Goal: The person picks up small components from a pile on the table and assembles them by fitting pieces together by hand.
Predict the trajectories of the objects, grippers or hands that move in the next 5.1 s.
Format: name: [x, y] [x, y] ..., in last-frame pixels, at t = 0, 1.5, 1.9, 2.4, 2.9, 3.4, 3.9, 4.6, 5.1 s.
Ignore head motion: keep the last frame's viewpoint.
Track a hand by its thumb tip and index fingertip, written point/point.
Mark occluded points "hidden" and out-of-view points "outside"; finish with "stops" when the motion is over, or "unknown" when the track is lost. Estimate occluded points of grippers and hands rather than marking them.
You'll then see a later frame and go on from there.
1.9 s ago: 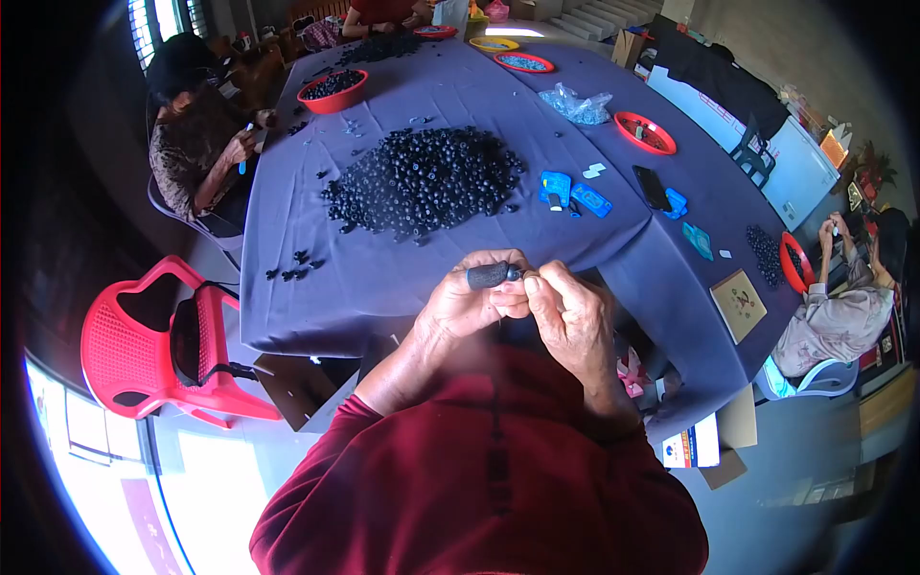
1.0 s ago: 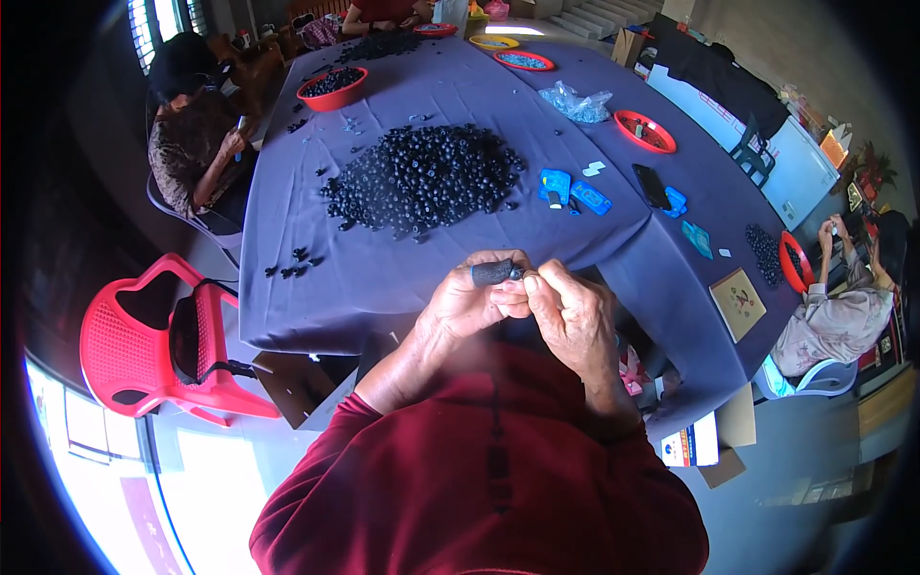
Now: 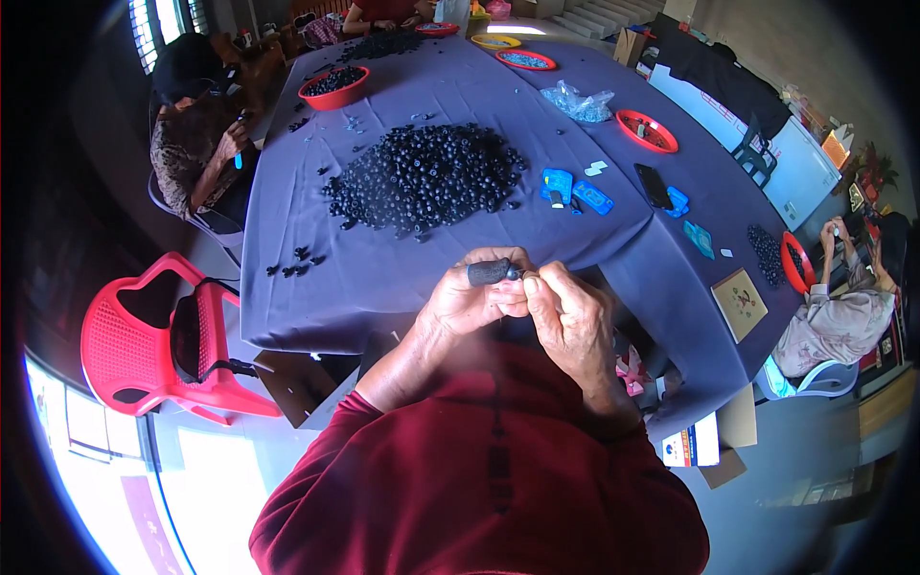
small metal blade tool: [528, 272] [521, 283] [518, 280] [522, 279] [522, 276] [523, 275] [531, 273] [508, 280] [502, 281]
left hand: [489, 265]/[517, 278] [485, 270]/[510, 284] [491, 267]/[509, 279] [486, 264]/[510, 279] [492, 261]/[508, 277] [496, 265]/[510, 276] [421, 234]/[421, 230] [311, 241]/[309, 233] [347, 226]/[342, 217]
right hand: [529, 280]/[542, 291] [524, 289]/[537, 299] [522, 288]/[534, 296] [529, 283]/[536, 291] [525, 282]/[534, 291] [529, 281]/[535, 289] [534, 280]/[538, 283] [514, 286]/[519, 289] [510, 286]/[516, 288]

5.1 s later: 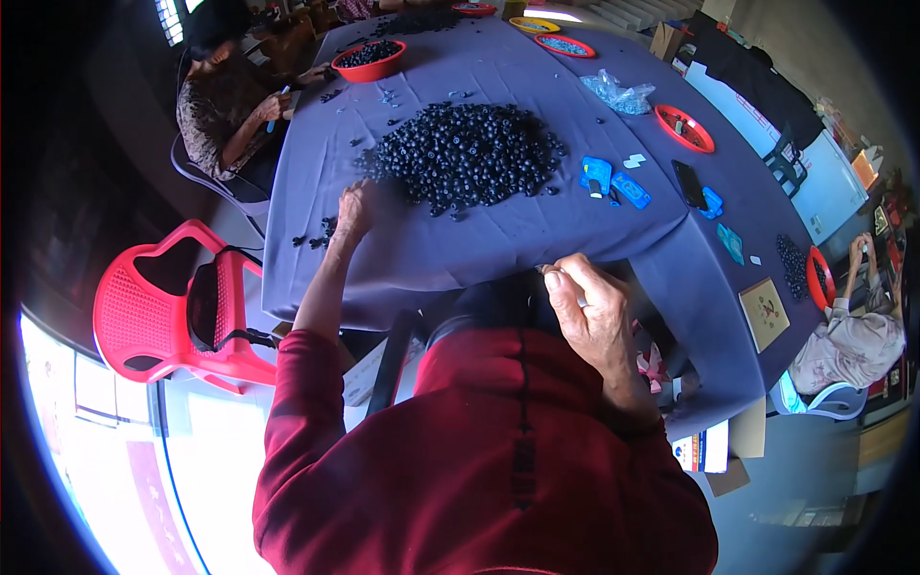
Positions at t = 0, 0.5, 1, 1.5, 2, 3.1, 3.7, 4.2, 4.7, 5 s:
small metal blade tool: [546, 267] [558, 255] [589, 250] [587, 257] [583, 256] [567, 264] stops
small black plastic component: hidden [429, 179] [560, 237] [571, 254] [569, 257] [560, 253] stops
left hand: [379, 199]/[375, 190] [418, 176]/[422, 172] [539, 235]/[565, 239] [550, 250]/[574, 255] [551, 250]/[576, 257] [541, 244]/[559, 259] [534, 246]/[557, 262] [548, 250]/[561, 266] [541, 249]/[554, 261] [549, 254]/[561, 263]
right hand: [555, 273]/[559, 276] [559, 263]/[567, 269] [595, 257]/[595, 263] [591, 264]/[598, 274] [588, 261]/[599, 277] [571, 268]/[581, 281] stops

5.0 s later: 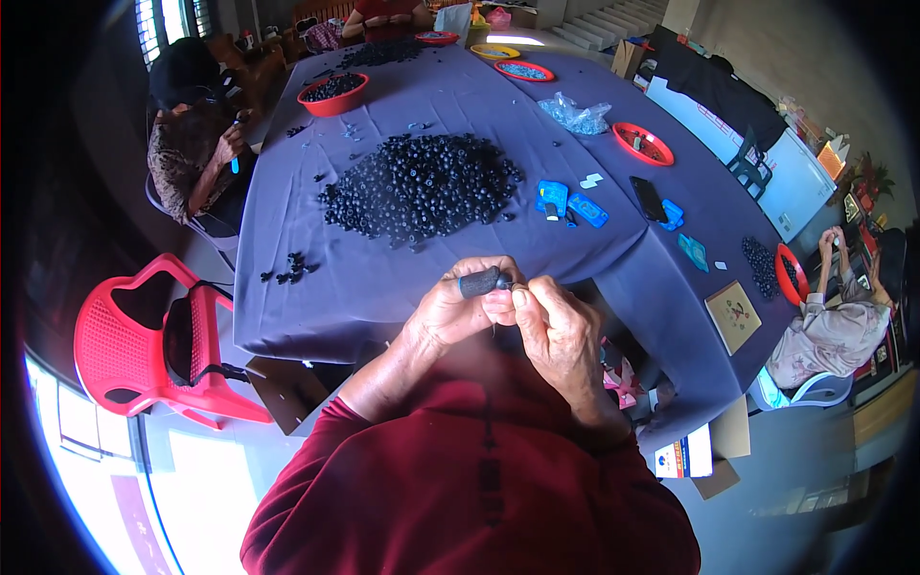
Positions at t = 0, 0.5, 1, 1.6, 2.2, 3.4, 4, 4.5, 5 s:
small black plastic component: hidden hidden hidden hidden hidden hidden hidden [376, 208] [500, 265]
left hand: [496, 281]/[510, 288] [483, 271]/[503, 286] [494, 277]/[511, 288] [486, 275]/[507, 289] [323, 231]/[322, 229] [368, 235]/[371, 228] [370, 229]/[364, 226] [374, 210]/[377, 209] [476, 260]/[501, 258]
right hand: [525, 293]/[534, 303] [518, 295]/[527, 305] [519, 291]/[530, 303] [517, 292]/[527, 305] [522, 291]/[527, 295] [510, 296]/[517, 300] [504, 293]/[514, 297] [508, 289]/[514, 291] [518, 278]/[517, 265]

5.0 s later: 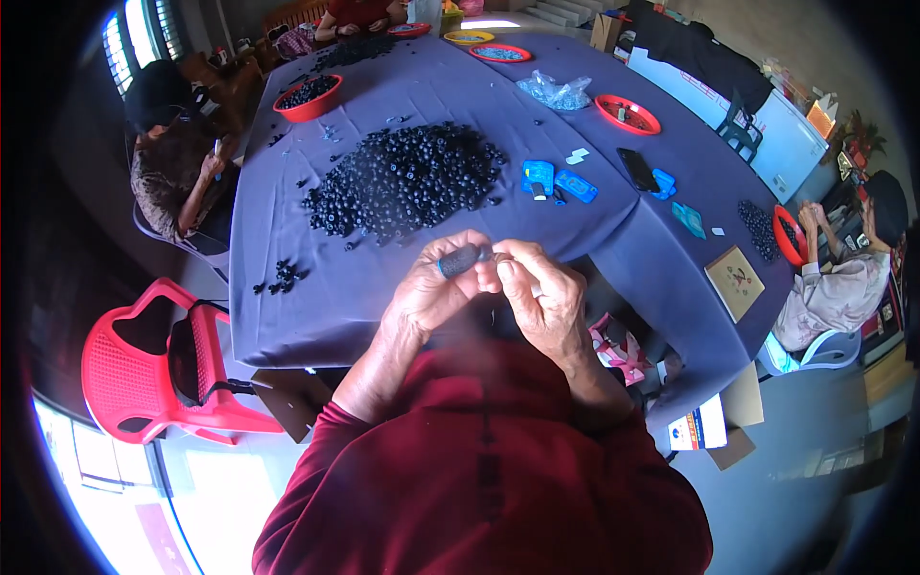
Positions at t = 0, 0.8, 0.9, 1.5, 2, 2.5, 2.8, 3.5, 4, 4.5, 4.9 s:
small black plastic component: [484, 253] [492, 248] [495, 250] [502, 259] [504, 261] [501, 261] [503, 265] [494, 259] stops
left hand: [458, 250]/[485, 246] [471, 248]/[494, 248] [476, 251]/[499, 250] [484, 257]/[510, 258] [484, 257]/[507, 260] [478, 259]/[508, 255] [481, 264]/[508, 263] [477, 258]/[495, 262] stops
right hand: [503, 264]/[501, 251] [526, 259]/[534, 269] [525, 260]/[534, 272] [522, 262]/[535, 273] [521, 265]/[536, 274] [519, 264]/[534, 275] [521, 272]/[533, 279] [516, 270]/[530, 279] [516, 268]/[529, 280] [509, 274]/[520, 279] [514, 270]/[529, 279]

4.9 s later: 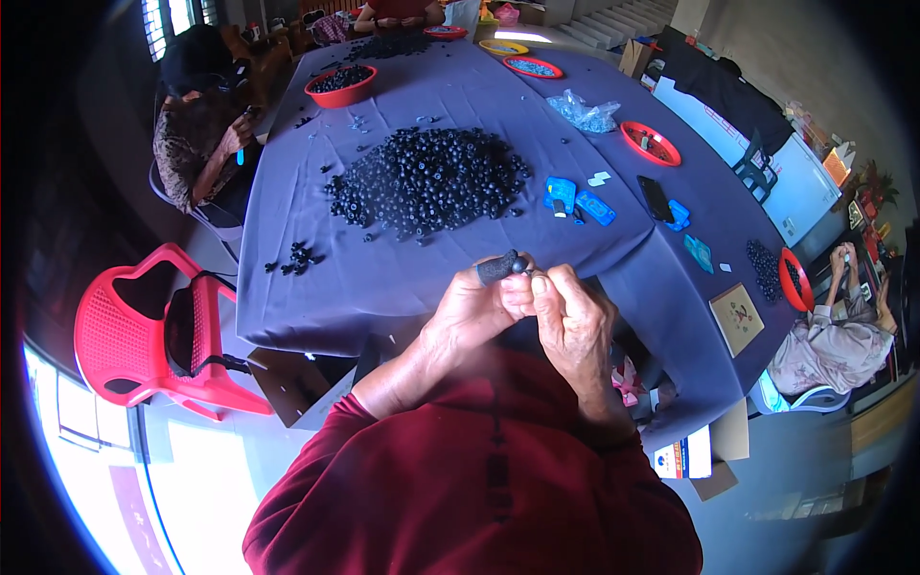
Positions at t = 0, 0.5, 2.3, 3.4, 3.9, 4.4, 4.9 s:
small metal blade tool: [535, 273] [534, 272] [540, 275] [513, 278] [511, 280] [504, 283] [508, 275]
left hand: [499, 262]/[518, 266] [501, 258]/[523, 268] [498, 262]/[520, 272] [312, 251]/[313, 242] [365, 239]/[370, 233] [362, 240]/[372, 228] [376, 232]/[378, 225]
right hand: [537, 279]/[550, 290] [538, 279]/[548, 293] [535, 286]/[546, 290] [510, 289]/[523, 280] [508, 291]/[517, 281] [500, 292]/[511, 286] [502, 284]/[512, 280]

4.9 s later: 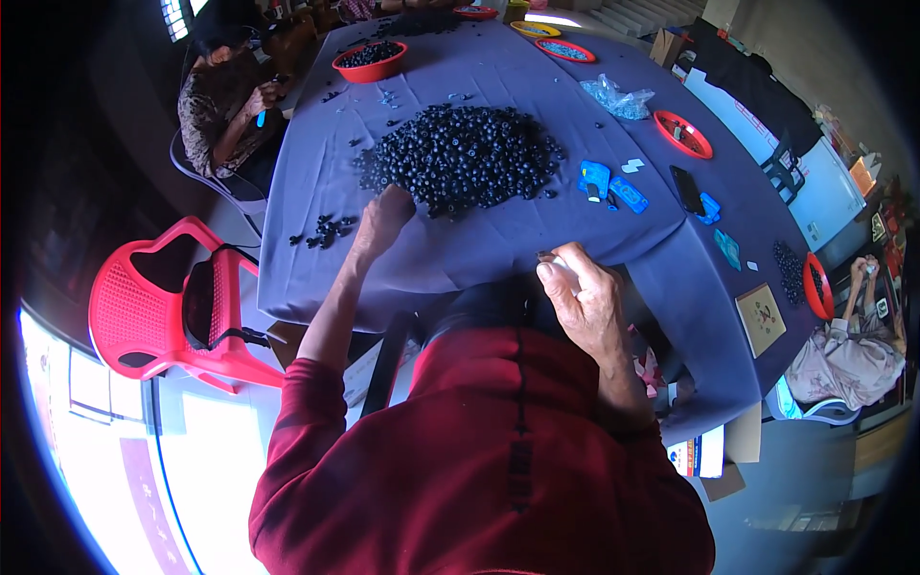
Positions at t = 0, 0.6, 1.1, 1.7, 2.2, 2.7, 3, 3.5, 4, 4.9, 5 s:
small metal blade tool: [546, 257] [578, 256] [574, 258] [576, 257] [580, 258] [579, 258] [579, 258] [576, 260] [576, 264] [570, 268] [568, 269]
small black plastic component: hidden [551, 236] [560, 256] [563, 256] [567, 259] [565, 255] [565, 256] [566, 257] [561, 260] stops
left hand: [405, 208]/[408, 201] [534, 236]/[555, 232] [541, 256]/[564, 256] [546, 254]/[571, 251] [551, 255]/[573, 254] [546, 255]/[569, 258] [553, 257]/[571, 262] [555, 251]/[565, 264] [541, 250]/[557, 267] stops
right hand: [540, 267]/[549, 263] [582, 260]/[581, 266] [582, 264]/[578, 272] [582, 264]/[583, 276] [586, 262]/[594, 280] [583, 262]/[593, 280] [581, 263]/[587, 280] [578, 266]/[587, 281] [578, 271]/[586, 287] [570, 275]/[584, 287] [568, 275]/[581, 286]

